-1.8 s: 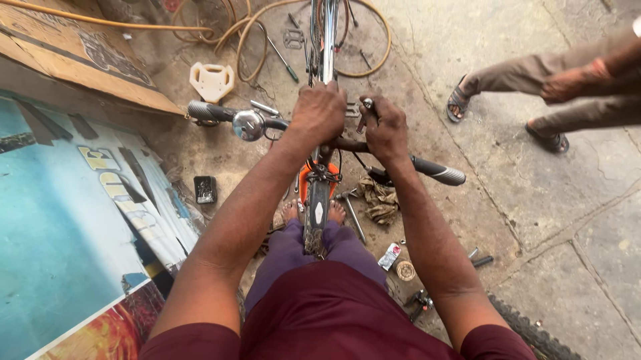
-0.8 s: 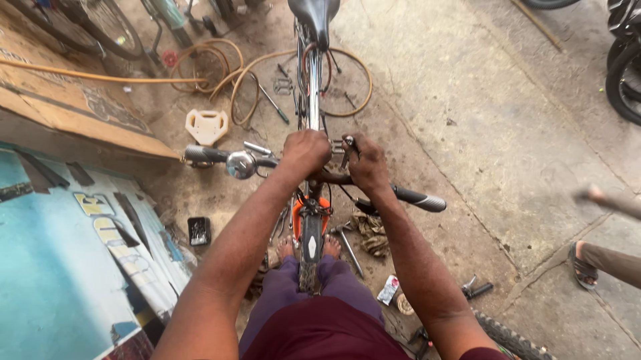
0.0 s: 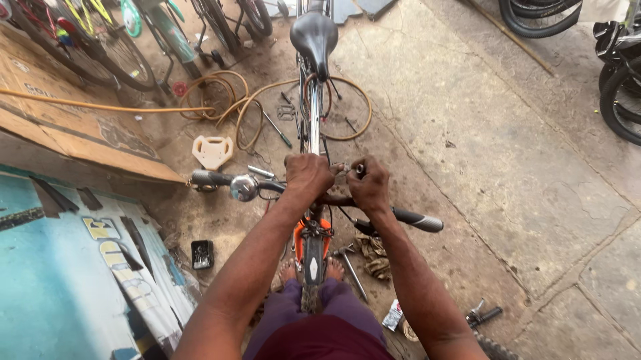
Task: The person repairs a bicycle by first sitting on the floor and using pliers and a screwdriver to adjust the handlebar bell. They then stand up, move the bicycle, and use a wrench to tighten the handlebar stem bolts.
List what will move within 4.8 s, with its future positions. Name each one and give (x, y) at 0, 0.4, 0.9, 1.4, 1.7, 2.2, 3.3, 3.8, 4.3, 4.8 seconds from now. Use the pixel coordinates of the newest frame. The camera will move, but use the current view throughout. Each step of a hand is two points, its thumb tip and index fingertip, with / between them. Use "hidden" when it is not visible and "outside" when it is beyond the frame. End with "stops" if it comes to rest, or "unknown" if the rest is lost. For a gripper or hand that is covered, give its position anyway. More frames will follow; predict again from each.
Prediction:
silver wrench: (349, 169) (345, 159) (351, 146) (354, 145) (364, 138) (350, 141) (353, 136) (342, 142) (345, 154) (348, 166)
left hand: (326, 171)/(315, 174) (329, 169)/(318, 168) (321, 165)/(317, 169) (324, 164)/(321, 171) (317, 165)/(313, 170) (321, 159)/(317, 165) (320, 165)/(316, 173) (301, 158)/(302, 162) (285, 172)/(289, 166) (314, 185)/(305, 188)
right hand: (354, 168)/(356, 166) (357, 164)/(360, 164) (362, 163)/(364, 162) (369, 160)/(372, 159) (381, 154)/(381, 153) (381, 151)/(369, 152) (359, 162)/(351, 154) (353, 156)/(353, 161) (386, 133)/(386, 144) (371, 166)/(369, 171)

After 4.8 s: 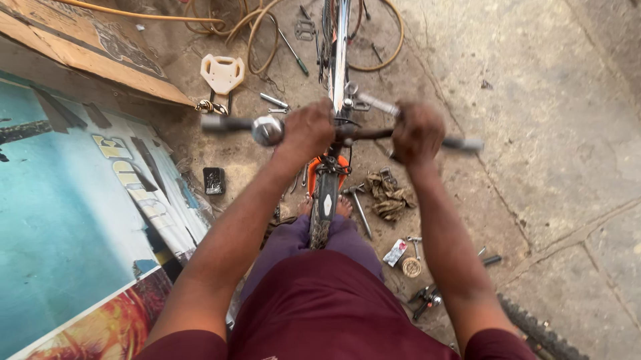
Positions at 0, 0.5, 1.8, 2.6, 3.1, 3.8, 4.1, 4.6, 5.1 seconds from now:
silver wrench: (377, 103) (359, 100) (379, 105) (380, 96) (358, 140) (369, 143) (359, 163) (360, 162) (368, 129)
black handlebar with bell: (340, 132) (329, 131) (361, 89) (353, 95) stops
left hand: (337, 121)/(326, 125) (328, 135)/(328, 123) (329, 137)/(324, 123) (341, 130)/(335, 136) (306, 129)/(305, 133) (319, 150)/(317, 149) (320, 159)/(317, 154) (322, 160)/(317, 153) (316, 139)/(319, 134)
right hand: (404, 105)/(401, 111) (376, 108)/(384, 116) (380, 120)/(383, 130) (372, 111)/(368, 112) (352, 154)/(350, 150) (358, 159)/(355, 158) (350, 175)/(349, 171) (349, 176)/(349, 173) (351, 150)/(350, 149)

